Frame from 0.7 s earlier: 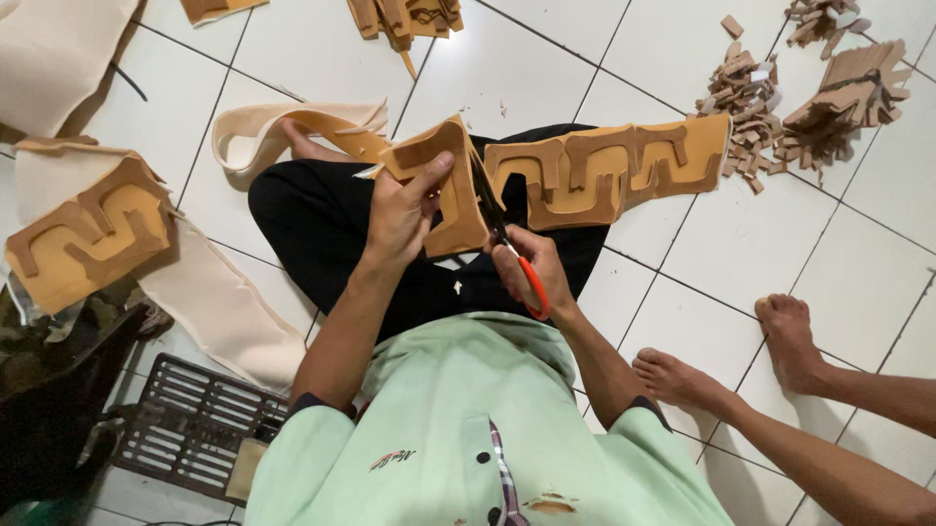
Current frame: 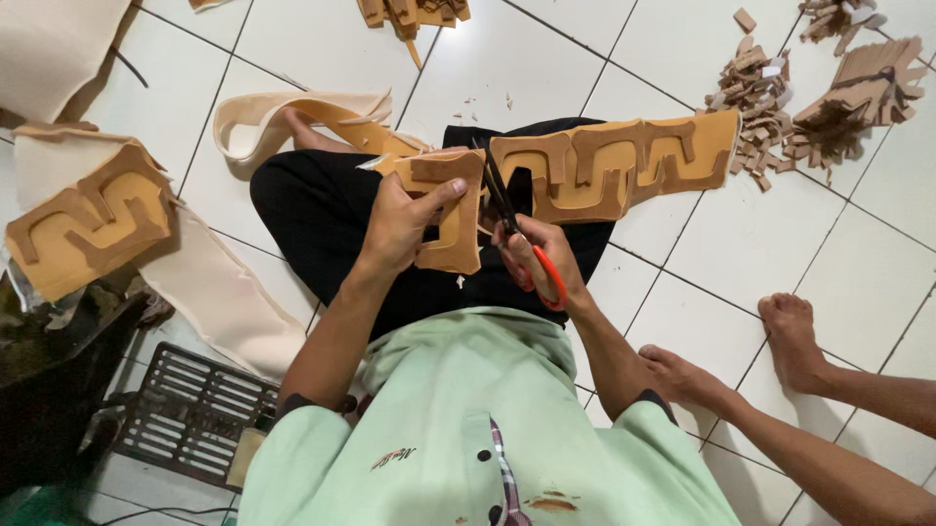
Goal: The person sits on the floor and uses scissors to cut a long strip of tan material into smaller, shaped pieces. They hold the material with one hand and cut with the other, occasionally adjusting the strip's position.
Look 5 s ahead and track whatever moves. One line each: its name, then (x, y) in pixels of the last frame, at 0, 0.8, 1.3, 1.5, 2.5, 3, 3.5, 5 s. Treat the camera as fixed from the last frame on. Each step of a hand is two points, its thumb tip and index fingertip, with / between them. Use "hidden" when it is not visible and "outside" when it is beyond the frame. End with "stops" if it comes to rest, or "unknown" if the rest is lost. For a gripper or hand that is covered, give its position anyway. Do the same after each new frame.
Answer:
red-handled scissors: (516, 238) (577, 245) (555, 259) (548, 272) (539, 243) (577, 237) (632, 224) (573, 251)
long tan patterned strip: (611, 168) (613, 160) (564, 147) (566, 140) (556, 161) (565, 156) (613, 149) (592, 123)
tan U-patterned cut piece: (443, 207) (421, 3) stops
left hand: (461, 183)/(464, 162) (546, 209)/(546, 205) (487, 155)/(491, 140) (529, 132)/(519, 115) (510, 185)/(507, 169) (514, 171)/(518, 147) (558, 183)/(550, 161) (513, 154)/(506, 123)
right hand: (514, 236)/(500, 248) (577, 242)/(554, 253) (556, 250)/(536, 262) (542, 262)/(528, 275) (535, 235)/(519, 257) (576, 232)/(561, 253) (626, 229)/(612, 250) (552, 218)/(536, 233)

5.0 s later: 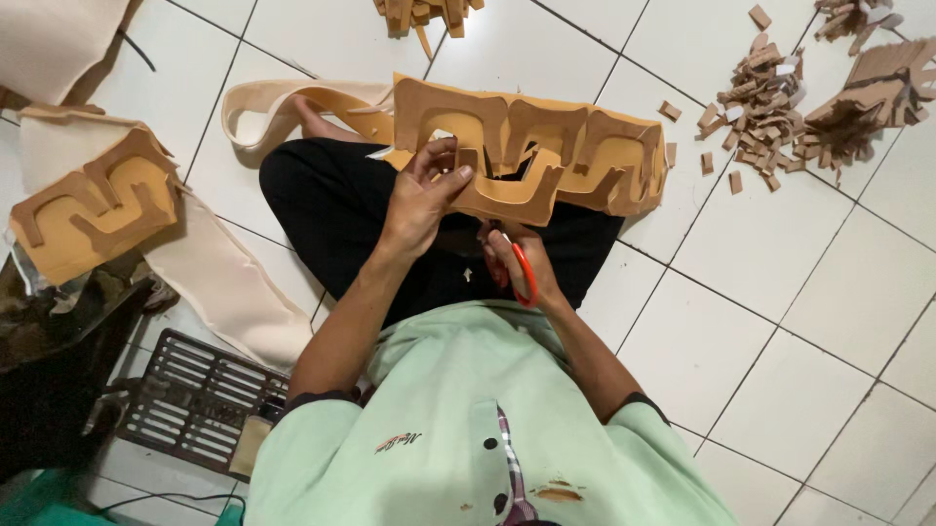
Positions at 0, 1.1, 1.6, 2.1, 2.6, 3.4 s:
red-handled scissors: (515, 260) (533, 200) (489, 195) (497, 207) (507, 225) (497, 219)
long tan patterned strip: (529, 149) (524, 158) (563, 163) stops
tan U-patterned cut piece: hidden hidden (387, 105) (388, 140) (399, 132) (431, 168)
left hand: (464, 173)/(459, 145) (402, 171)/(408, 152) (411, 117)/(414, 104) (428, 154)/(422, 130) (435, 176)/(432, 140) (427, 142)/(425, 115)
right hand: (495, 231)/(485, 242) (524, 200)/(529, 220) (481, 198)/(471, 208) (491, 207)/(484, 230) (497, 226)/(497, 242) (491, 220)/(485, 234)

